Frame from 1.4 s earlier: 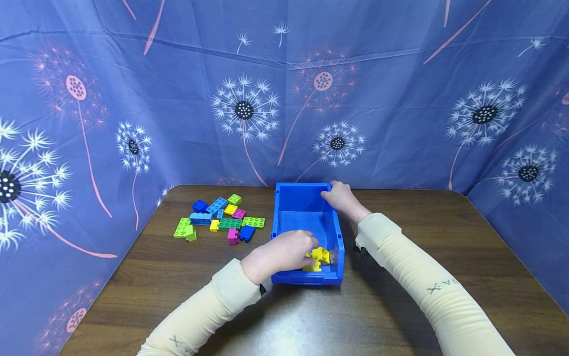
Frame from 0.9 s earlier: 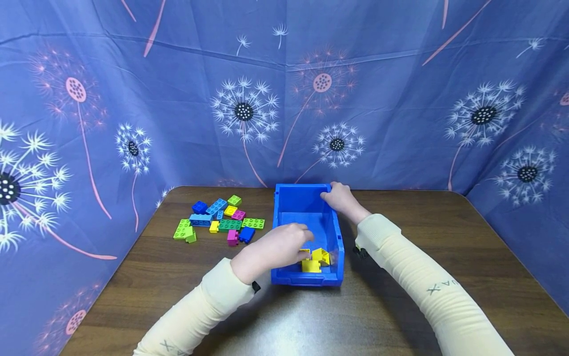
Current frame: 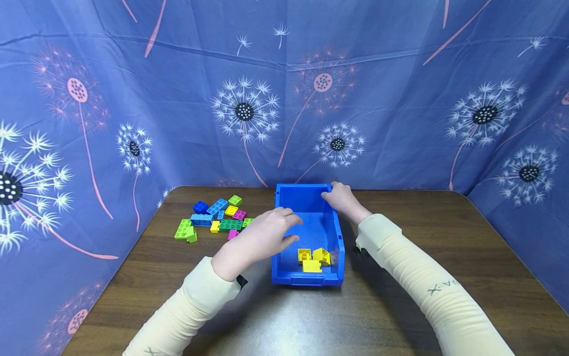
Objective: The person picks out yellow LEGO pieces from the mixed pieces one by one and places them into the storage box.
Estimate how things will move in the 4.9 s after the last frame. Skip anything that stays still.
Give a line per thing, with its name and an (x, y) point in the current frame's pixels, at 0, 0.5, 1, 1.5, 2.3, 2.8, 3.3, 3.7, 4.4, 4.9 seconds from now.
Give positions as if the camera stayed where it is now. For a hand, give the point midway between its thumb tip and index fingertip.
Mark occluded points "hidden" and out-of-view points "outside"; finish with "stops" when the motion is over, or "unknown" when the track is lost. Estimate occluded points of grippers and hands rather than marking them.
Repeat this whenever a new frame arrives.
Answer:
left hand: (307, 235) (289, 222) (274, 213) (257, 208) (231, 211) (225, 217) (222, 224) (223, 227) stops

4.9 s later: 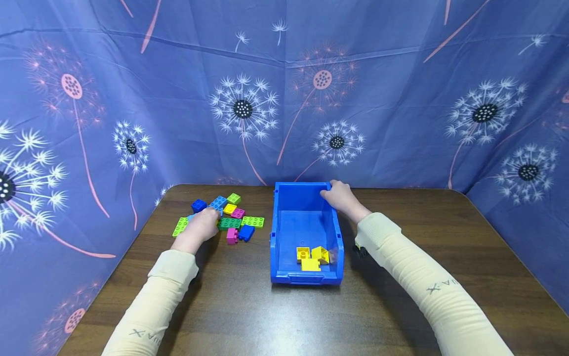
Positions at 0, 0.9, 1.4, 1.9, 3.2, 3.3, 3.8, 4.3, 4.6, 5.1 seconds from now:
small yellow LEGO brick: hidden (216, 224) (218, 220) (220, 217) (231, 209) (233, 209) (243, 208) (254, 208) (261, 211) (273, 217)
left hand: (221, 228) (220, 227) (221, 223) (223, 220) (236, 213) (239, 212) (249, 210) (262, 211) (269, 213) (282, 220)

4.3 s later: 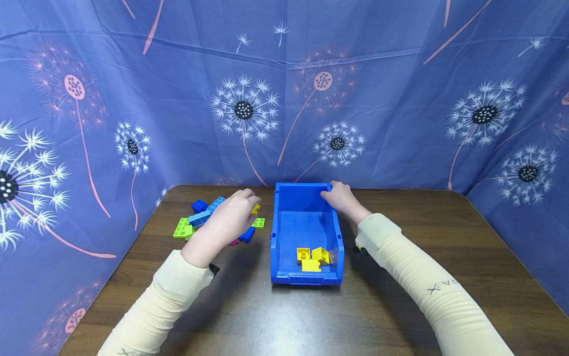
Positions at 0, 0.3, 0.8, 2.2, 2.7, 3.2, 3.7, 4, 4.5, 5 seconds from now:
small yellow LEGO brick: (255, 209) (262, 212) (274, 217) (300, 241) hidden hidden hidden hidden hidden hidden
left hand: (262, 211) (269, 214) (283, 221) (308, 245) (311, 252) (311, 255) (309, 262) (309, 265) stops

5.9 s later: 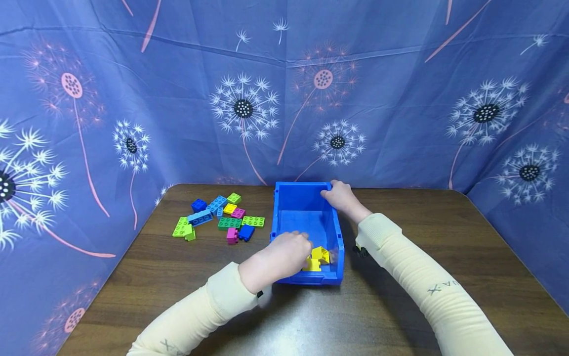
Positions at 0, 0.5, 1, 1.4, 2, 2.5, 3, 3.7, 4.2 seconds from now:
left hand: (316, 262) (319, 255) (315, 248) (305, 242) (292, 226) (277, 220) (264, 216) (252, 209) (245, 208)

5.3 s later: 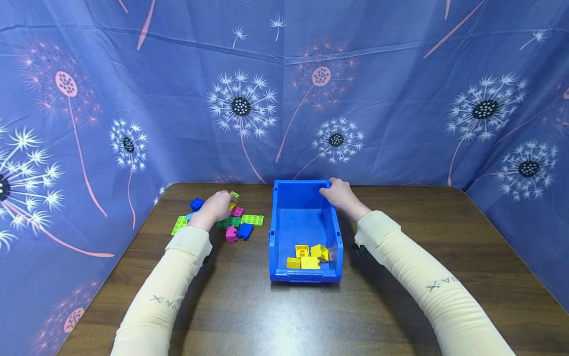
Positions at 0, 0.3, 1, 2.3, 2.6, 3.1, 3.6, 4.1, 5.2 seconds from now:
square yellow LEGO brick: (232, 206) (231, 206) (232, 206) (233, 205) (232, 204) (233, 200) (236, 200) (239, 199) (255, 196)
left hand: (235, 206) (235, 207) (235, 208) (235, 206) (234, 206) (235, 204) (239, 203) (245, 201) (264, 199)

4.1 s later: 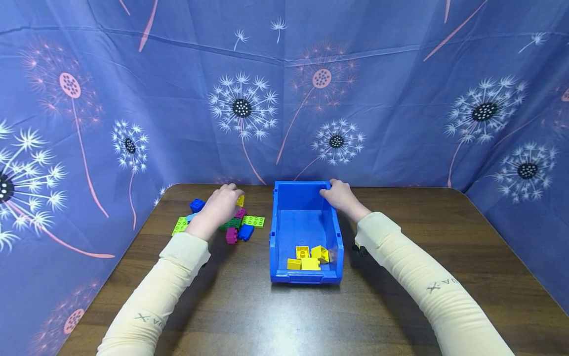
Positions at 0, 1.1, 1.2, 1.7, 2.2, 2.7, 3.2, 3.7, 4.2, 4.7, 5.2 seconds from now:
square yellow LEGO brick: (240, 200) (256, 197) (258, 197) (270, 199) (281, 202) (292, 209) (298, 220) (302, 232) (304, 242) (301, 249) hidden
left hand: (245, 201) (264, 199) (266, 199) (278, 203) (289, 206) (300, 214) (307, 226) (310, 238) (310, 244) (305, 250) (304, 254)

